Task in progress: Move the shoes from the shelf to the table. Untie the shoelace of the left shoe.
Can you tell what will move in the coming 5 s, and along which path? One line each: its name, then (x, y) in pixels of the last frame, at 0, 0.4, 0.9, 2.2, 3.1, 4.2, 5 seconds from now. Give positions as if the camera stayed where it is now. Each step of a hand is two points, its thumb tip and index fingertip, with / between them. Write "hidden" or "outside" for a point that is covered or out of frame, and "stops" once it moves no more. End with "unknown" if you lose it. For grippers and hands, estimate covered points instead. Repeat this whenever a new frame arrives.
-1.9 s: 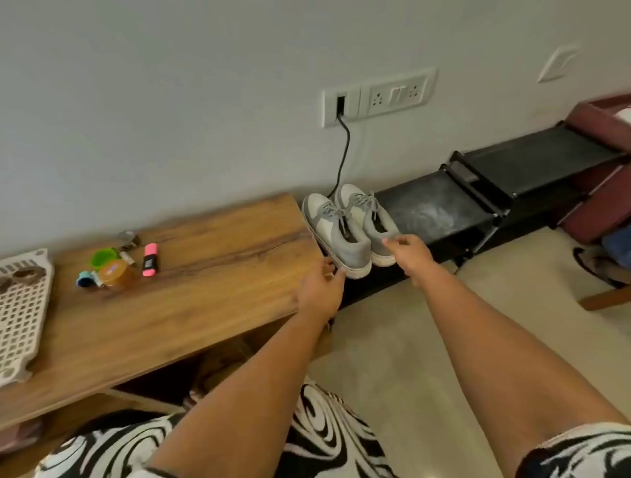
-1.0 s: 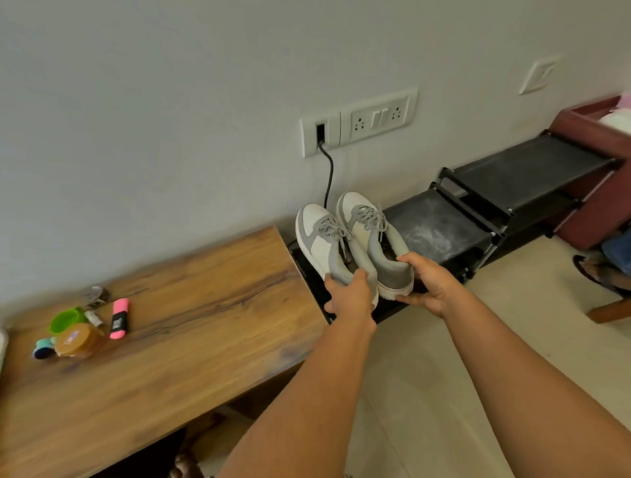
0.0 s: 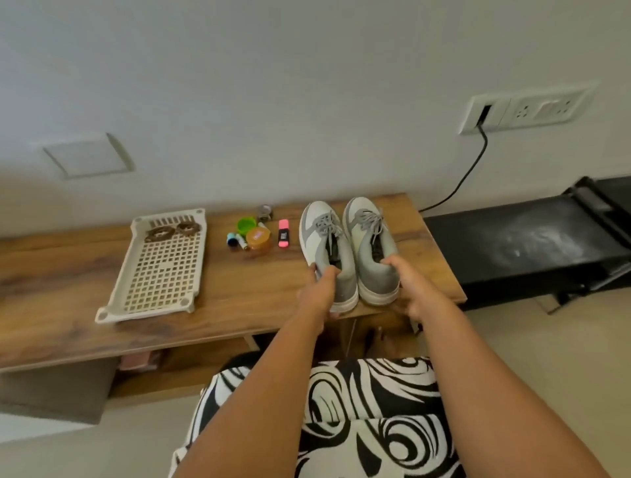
grey and white sneaker: (327, 251) (341, 238) (347, 233) (400, 256) (381, 243) stops
grey and white sneaker: (371, 248) (377, 256) (377, 264) (342, 259) (335, 258) stops
grey shoelace: (370, 223) (386, 231) (389, 243) (343, 243) (336, 242) (332, 244) (330, 242)
left hand: (337, 267)/(319, 263) (317, 251)/(326, 250) (377, 270)/(328, 292) (354, 300)/(317, 274) (330, 260)/(324, 266) (310, 230)/(309, 237) (298, 207)/(299, 220)
right hand: (380, 259)/(383, 268) (382, 266)/(380, 274) (394, 209)/(391, 197) (379, 301)/(397, 274) (314, 293)/(348, 250) (317, 284)/(349, 248) (315, 280)/(341, 241)

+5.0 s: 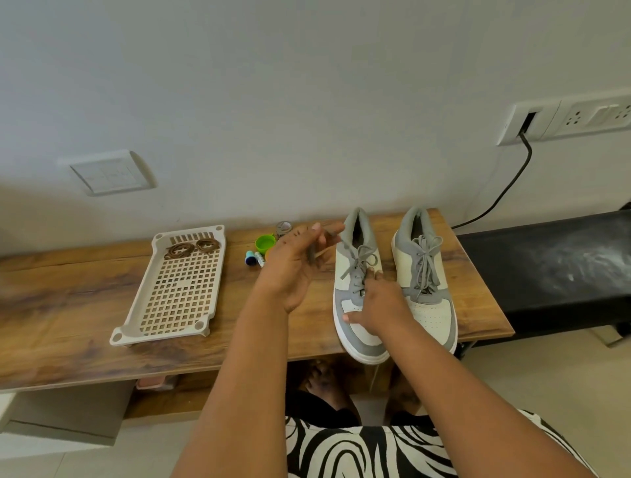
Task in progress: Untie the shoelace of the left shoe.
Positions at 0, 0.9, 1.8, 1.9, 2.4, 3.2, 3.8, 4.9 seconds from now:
grey shoelace: (357, 266) (362, 271) (359, 270) (361, 274) (358, 277) (357, 275) (360, 281) (372, 265)
left hand: (321, 227)/(322, 242) (358, 268)/(350, 271) (311, 250)/(319, 256) (321, 276)/(322, 284) (354, 272)/(351, 262) (339, 240)/(345, 256) (350, 262)/(348, 258) (332, 228)/(340, 244)
right hand: (338, 305)/(367, 262) (363, 266)/(371, 275) (381, 238)/(382, 257) (376, 257)/(381, 263) (360, 280)/(351, 272) (366, 255)/(366, 257) (388, 310)/(388, 324) (382, 242)/(379, 238)

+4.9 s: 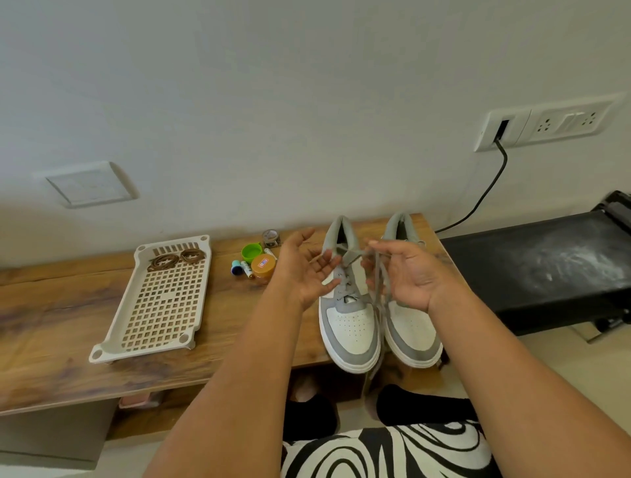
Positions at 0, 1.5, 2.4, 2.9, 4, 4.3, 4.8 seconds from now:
grey shoelace: (357, 271) (345, 276) (347, 277) (347, 275) (346, 277) stops
left hand: (317, 235)/(325, 250) (326, 264)/(326, 255) (344, 257)/(341, 253) (332, 266)/(335, 262) (303, 265)/(293, 284) (326, 268)/(333, 237) (324, 276)/(333, 260)
right hand: (366, 247)/(363, 244) (366, 256)/(367, 253) (351, 261)/(349, 261) (359, 260)/(356, 259) (395, 236)/(393, 220) (365, 270)/(357, 258) (344, 258)/(350, 258)

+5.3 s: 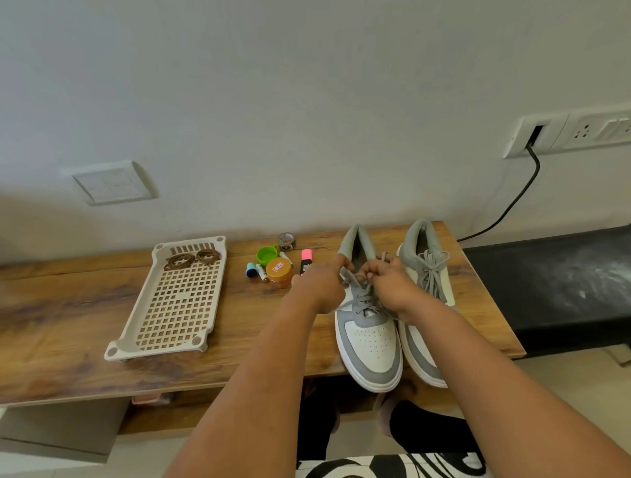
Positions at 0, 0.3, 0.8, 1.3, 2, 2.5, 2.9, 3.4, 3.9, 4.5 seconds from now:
grey shoelace: (364, 294) (368, 286) (363, 292) (371, 285) (361, 290) (371, 283) (363, 290) (377, 291) (375, 285) (369, 300)
left hand: (331, 285)/(351, 266) (329, 287)/(355, 265) (350, 284)/(354, 266) (345, 288)/(359, 265) (304, 285)/(310, 256) (327, 293)/(359, 264) (332, 296)/(356, 267) (339, 288)/(356, 267) (369, 268)/(363, 272) (357, 275)/(352, 265)
right hand: (370, 276)/(358, 281) (388, 248)/(385, 264) (366, 266)/(359, 258) (426, 226)/(412, 237) (364, 271)/(364, 262) (401, 233)/(398, 232) (363, 267)/(364, 259) (452, 216)/(448, 217) (387, 261)/(378, 257) (390, 272)/(362, 265)

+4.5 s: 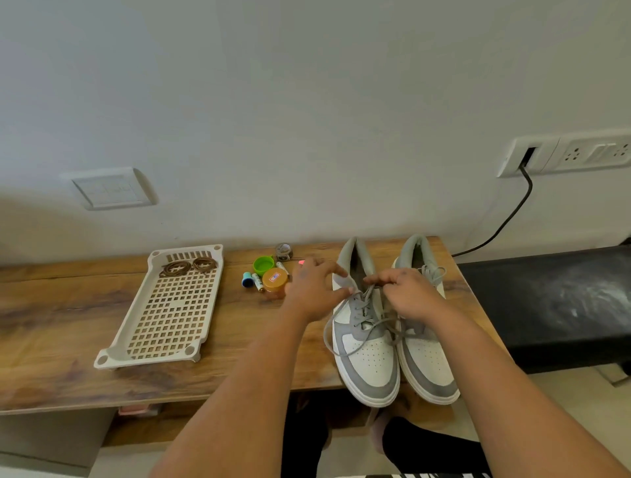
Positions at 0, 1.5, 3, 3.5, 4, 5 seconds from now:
grey shoelace: (365, 313) (352, 305) (347, 317) (368, 298) (358, 306) (352, 304)
left hand: (353, 288)/(349, 277) (335, 229)/(341, 232) (339, 290)/(333, 280) (344, 291)/(331, 290) (354, 303)/(345, 307) (347, 303)/(344, 311)
right hand: (386, 286)/(359, 278) (380, 279)/(360, 283) (348, 283)/(357, 291) (484, 223)/(466, 233) (365, 277)/(353, 270) (374, 289)/(355, 274)

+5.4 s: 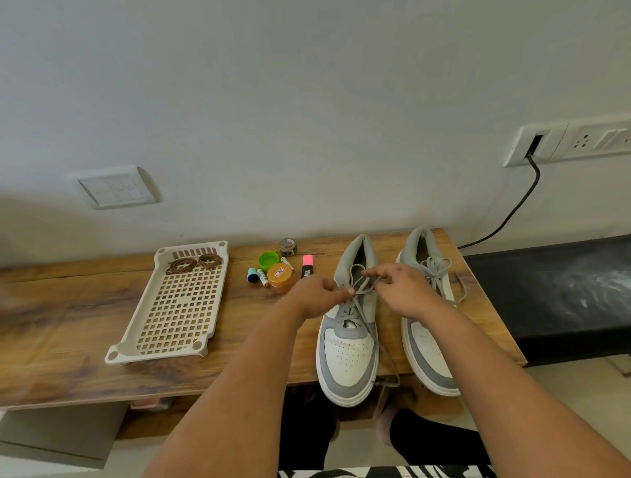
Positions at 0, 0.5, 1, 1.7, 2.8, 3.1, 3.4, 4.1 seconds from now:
grey and white sneaker: (350, 322) (350, 322) (350, 322) (350, 322) (345, 336) (351, 325) (355, 321) (355, 316)
left hand: (353, 293)/(338, 305) (349, 281)/(332, 296) (344, 268)/(334, 290) (333, 263)/(320, 283) (340, 298)/(336, 303) (319, 258)/(328, 266) (305, 297)/(294, 300) (317, 237)/(319, 239)
right hand: (377, 279)/(362, 268) (379, 282)/(360, 271) (379, 284)/(359, 271) (381, 284)/(360, 270) (319, 361)/(361, 281) (330, 356)/(383, 290) (349, 357)/(379, 278) (349, 350)/(369, 282)

